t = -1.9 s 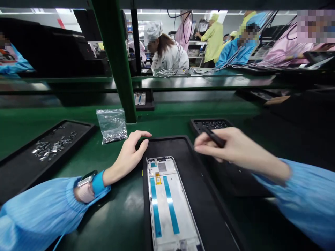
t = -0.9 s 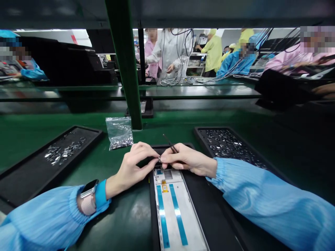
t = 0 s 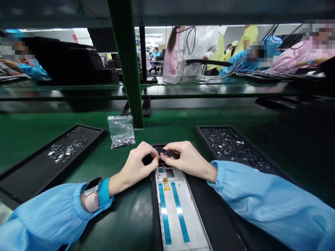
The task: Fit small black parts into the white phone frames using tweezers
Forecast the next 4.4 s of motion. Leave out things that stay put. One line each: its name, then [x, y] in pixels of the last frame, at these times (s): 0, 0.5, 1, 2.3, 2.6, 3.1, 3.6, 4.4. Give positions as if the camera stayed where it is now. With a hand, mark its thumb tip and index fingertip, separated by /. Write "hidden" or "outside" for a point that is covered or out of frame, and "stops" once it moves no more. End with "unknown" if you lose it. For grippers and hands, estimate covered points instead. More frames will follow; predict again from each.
black tweezers: [169, 153] [171, 153] [172, 160] [167, 158] [164, 153] [183, 142] [173, 147] [175, 148]
small black part: [159, 156] [160, 159] [162, 166] hidden hidden hidden hidden hidden
left hand: [156, 157]/[158, 160] [156, 159]/[158, 158] [158, 167]/[163, 166] [158, 168]/[164, 169] [159, 169]/[163, 171] [159, 170]/[162, 171] [159, 168]/[162, 173] [159, 169]/[162, 174]
right hand: [164, 157]/[162, 159] [166, 158]/[164, 161] [169, 165]/[167, 166] [169, 166]/[168, 168] [169, 164]/[168, 166] [170, 136]/[171, 154] [163, 155]/[166, 156] [163, 156]/[166, 158]

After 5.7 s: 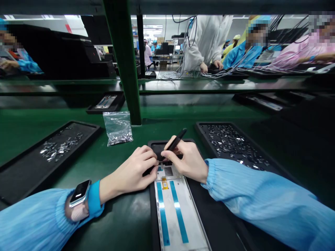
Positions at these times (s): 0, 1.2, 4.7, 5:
black tweezers: [174, 144] hidden hidden [266, 145]
black tray with white phone frame: [182, 202] [184, 165] [162, 100] [162, 100]
black tray with white phone frame: [263, 102] [263, 102] [182, 186] [194, 201]
left hand: [157, 166]/[160, 171] [181, 216]/[169, 219] [146, 139]/[148, 133] [152, 145]/[156, 139]

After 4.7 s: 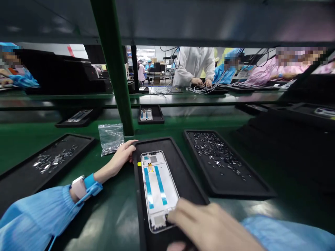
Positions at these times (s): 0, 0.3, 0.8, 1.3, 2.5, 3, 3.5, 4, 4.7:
black tweezers: hidden [235, 149] [229, 163] [224, 163] [221, 160] [166, 151] [167, 154] [168, 161] [167, 167]
black tray with white phone frame: [166, 188] [180, 204] [180, 205] [177, 205] stops
small black part: hidden hidden hidden hidden hidden [154, 162] [153, 158] [154, 165] [157, 171]
left hand: [138, 148]/[140, 143] [143, 154]/[147, 148] [148, 161]/[150, 151] [149, 161]/[151, 152] [149, 156]/[151, 148] [155, 160]/[159, 170] [152, 158]/[155, 164] [151, 165]/[155, 162] [154, 172]/[158, 172]
right hand: [172, 222]/[175, 231] [220, 148]/[220, 150] [217, 162]/[216, 165] [214, 164]/[212, 165] [211, 161]/[210, 161] [154, 161]/[153, 162] [156, 159]/[155, 160] [162, 163]/[160, 163] [165, 171]/[164, 171]

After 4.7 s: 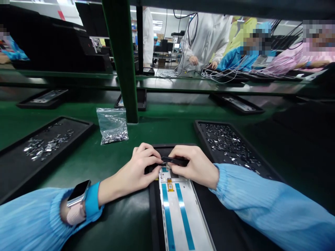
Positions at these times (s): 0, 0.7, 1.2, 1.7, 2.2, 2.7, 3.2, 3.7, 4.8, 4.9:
black tweezers: [175, 161] [168, 171] [173, 156] [172, 146] [186, 145] [181, 147] [184, 145] [180, 149] [184, 139] [219, 134]
black tray with white phone frame: [185, 206] [185, 206] [185, 206] [185, 206] [185, 206] [185, 206] [185, 206] [185, 206] [185, 206] [180, 180]
right hand: [172, 164]/[171, 165] [168, 168]/[171, 168] [173, 163]/[170, 163] [170, 163]/[169, 163] [168, 151]/[171, 150] [169, 152]/[171, 154] [172, 150]/[173, 153] [170, 152]/[172, 156] [174, 145]/[175, 149] [199, 148]/[201, 155]

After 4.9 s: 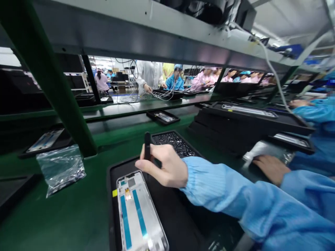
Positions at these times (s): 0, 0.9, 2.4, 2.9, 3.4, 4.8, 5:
black tweezers: [148, 148] [199, 162] hidden hidden [174, 140] [175, 158] [176, 155]
black tray with white phone frame: [140, 193] [119, 126] [100, 134] stops
black tray with white phone frame: [163, 117] [163, 117] hidden [121, 178] [136, 220] [147, 220] [150, 220]
right hand: [135, 163]/[142, 167] [192, 165]/[197, 169] unknown

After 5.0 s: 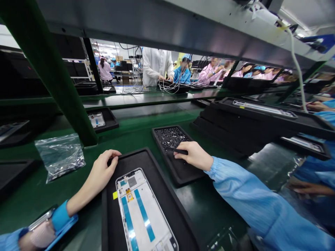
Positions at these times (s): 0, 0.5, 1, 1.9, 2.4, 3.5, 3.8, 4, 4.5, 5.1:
black tweezers: [177, 151] [149, 156] [148, 151] [132, 167] [132, 172] [129, 159] [145, 146] [135, 154] stops
small black part: hidden [137, 174] [132, 164] [124, 178] [124, 179] hidden hidden hidden hidden hidden
left hand: [119, 156]/[120, 156] [138, 172]/[144, 180] [131, 164]/[132, 170] [119, 182]/[124, 176] [121, 183]/[124, 179] [121, 185]/[125, 184] [116, 186]/[125, 184] [117, 185]/[125, 185] [117, 184]/[124, 185] [117, 184]/[127, 179]
right hand: [175, 156]/[174, 156] [135, 175]/[136, 173] [133, 164]/[134, 163] [133, 174]/[129, 176] [134, 176]/[128, 177] [128, 173]/[129, 174] [129, 149]/[133, 161] [123, 166]/[127, 164] [122, 171]/[127, 171] [125, 166]/[129, 168]

